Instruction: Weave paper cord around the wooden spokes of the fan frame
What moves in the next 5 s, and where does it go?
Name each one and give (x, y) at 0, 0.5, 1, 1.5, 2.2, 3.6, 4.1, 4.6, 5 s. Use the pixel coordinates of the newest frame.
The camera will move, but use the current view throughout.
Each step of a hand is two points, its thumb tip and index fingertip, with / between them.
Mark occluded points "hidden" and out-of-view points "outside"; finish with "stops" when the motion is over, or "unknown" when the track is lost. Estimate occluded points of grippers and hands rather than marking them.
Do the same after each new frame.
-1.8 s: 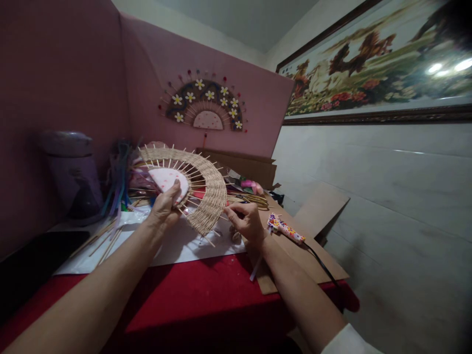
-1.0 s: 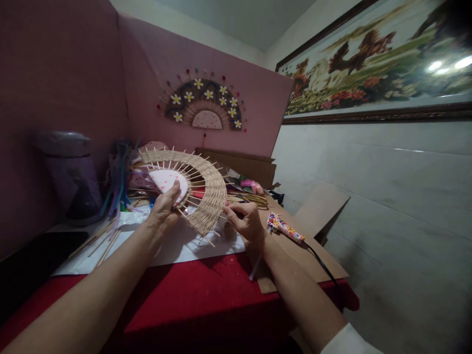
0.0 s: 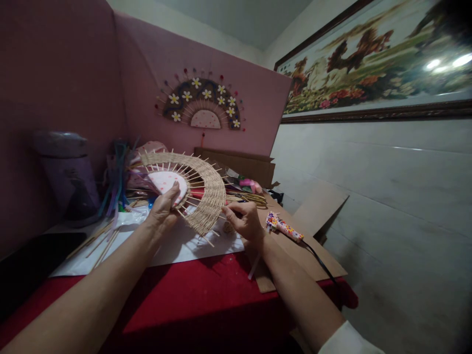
left hand: (180, 183)/(182, 182) (181, 184)/(182, 183) (181, 185)/(182, 183) (182, 185)/(183, 184) (182, 186)/(184, 186) (185, 189)/(185, 188) (187, 190)/(186, 189) (189, 193)/(190, 190) (185, 190)/(184, 189)

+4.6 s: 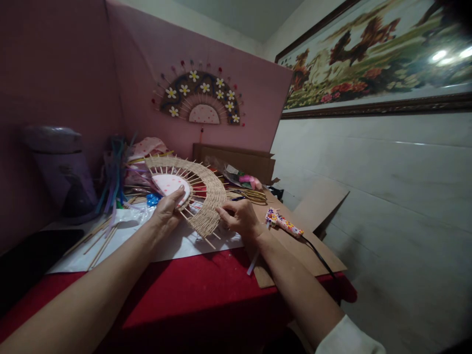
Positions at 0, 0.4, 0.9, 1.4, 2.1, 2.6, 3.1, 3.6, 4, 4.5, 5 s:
woven semicircular fan frame with wooden spokes: (189, 188) (185, 183) (177, 176) (176, 174) (174, 167) (177, 170) (180, 171) (175, 169) (167, 168) stops
left hand: (187, 189)/(188, 187) (183, 186)/(182, 185) (174, 179)/(175, 178) (172, 178)/(172, 177) (178, 181)/(178, 178) (174, 175)/(174, 174) (178, 176)/(179, 168) (179, 179)/(176, 178) (175, 180)/(173, 179) (176, 180)/(173, 180) (172, 180)/(171, 179)
right hand: (218, 209)/(224, 219) (219, 207)/(223, 216) (218, 207)/(218, 210) (222, 204)/(222, 208) (225, 202)/(220, 200) (232, 197)/(231, 198) (235, 191)/(234, 196) (231, 196)/(229, 197) (232, 195)/(231, 202) (222, 204)/(220, 206) (221, 204)/(218, 205)

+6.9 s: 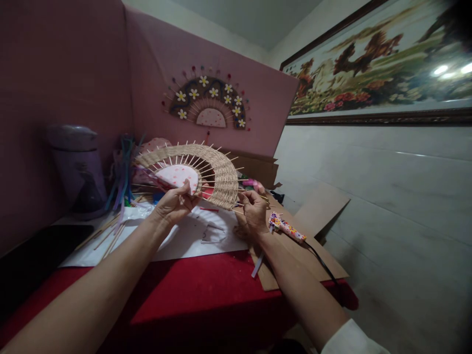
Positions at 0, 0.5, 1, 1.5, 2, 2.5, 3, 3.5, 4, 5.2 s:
woven semicircular fan frame with wooden spokes: (192, 174) (194, 175) (194, 177) (197, 178) (202, 181) (205, 183) (207, 185) (208, 188) (207, 189) (208, 193)
left hand: (193, 186)/(191, 176) (193, 185)/(191, 178) (191, 184)/(190, 184) (193, 187)/(194, 185) (195, 188)/(196, 183) (193, 187)/(197, 181) (195, 189)/(202, 185) (196, 191)/(203, 187) stops
right hand: (240, 193)/(239, 198) (242, 193)/(240, 197) (248, 192)/(247, 194) (251, 191)/(248, 192) (245, 193)/(243, 196) (246, 192)/(243, 195) (254, 189)/(252, 193) (253, 189)/(252, 193) (253, 190)/(250, 192) (241, 200)/(240, 202)

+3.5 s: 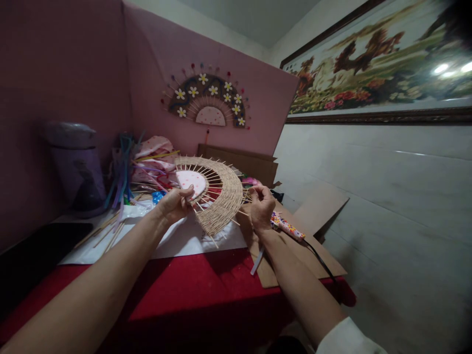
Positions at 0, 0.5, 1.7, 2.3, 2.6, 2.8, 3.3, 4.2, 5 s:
woven semicircular fan frame with wooden spokes: (207, 186) (207, 187) (207, 192) (208, 193) (208, 193) (208, 193) (208, 192) (205, 184) (222, 162)
left hand: (195, 189)/(203, 185) (195, 190)/(202, 186) (197, 191)/(204, 188) (196, 191)/(203, 188) (196, 190)/(202, 190) (196, 190)/(203, 190) (195, 189)/(203, 191) (193, 183)/(200, 182) (234, 178)/(235, 180)
right hand: (252, 187)/(251, 191) (252, 189)/(250, 191) (240, 198)/(240, 201) (240, 203)/(239, 204) (239, 203)/(239, 208) (239, 201)/(240, 208) (243, 194)/(242, 200) unknown

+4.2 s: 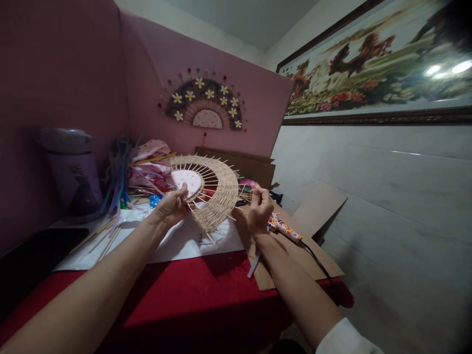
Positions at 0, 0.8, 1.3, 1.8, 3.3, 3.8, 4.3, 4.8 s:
woven semicircular fan frame with wooden spokes: (202, 187) (219, 165) (231, 198) hidden (224, 233) (221, 220) (226, 225) (227, 229)
left hand: (190, 186)/(197, 185) (230, 180)/(232, 183) (222, 205)/(222, 202) (194, 182)/(199, 180) (189, 192)/(189, 194) (191, 197)/(191, 198) (191, 192)/(192, 193) (189, 191)/(192, 188)

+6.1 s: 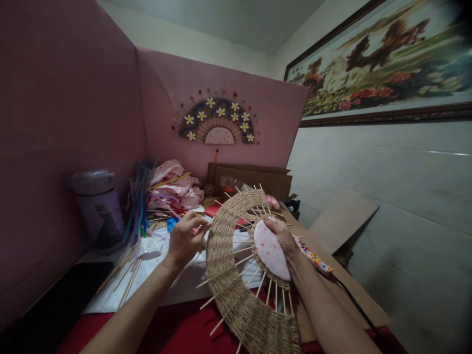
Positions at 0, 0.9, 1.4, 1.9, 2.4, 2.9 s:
left hand: (211, 225)/(211, 228) (206, 217)/(214, 223) (205, 215)/(212, 226) (200, 212)/(213, 225) (200, 214)/(210, 222) (203, 217)/(210, 222)

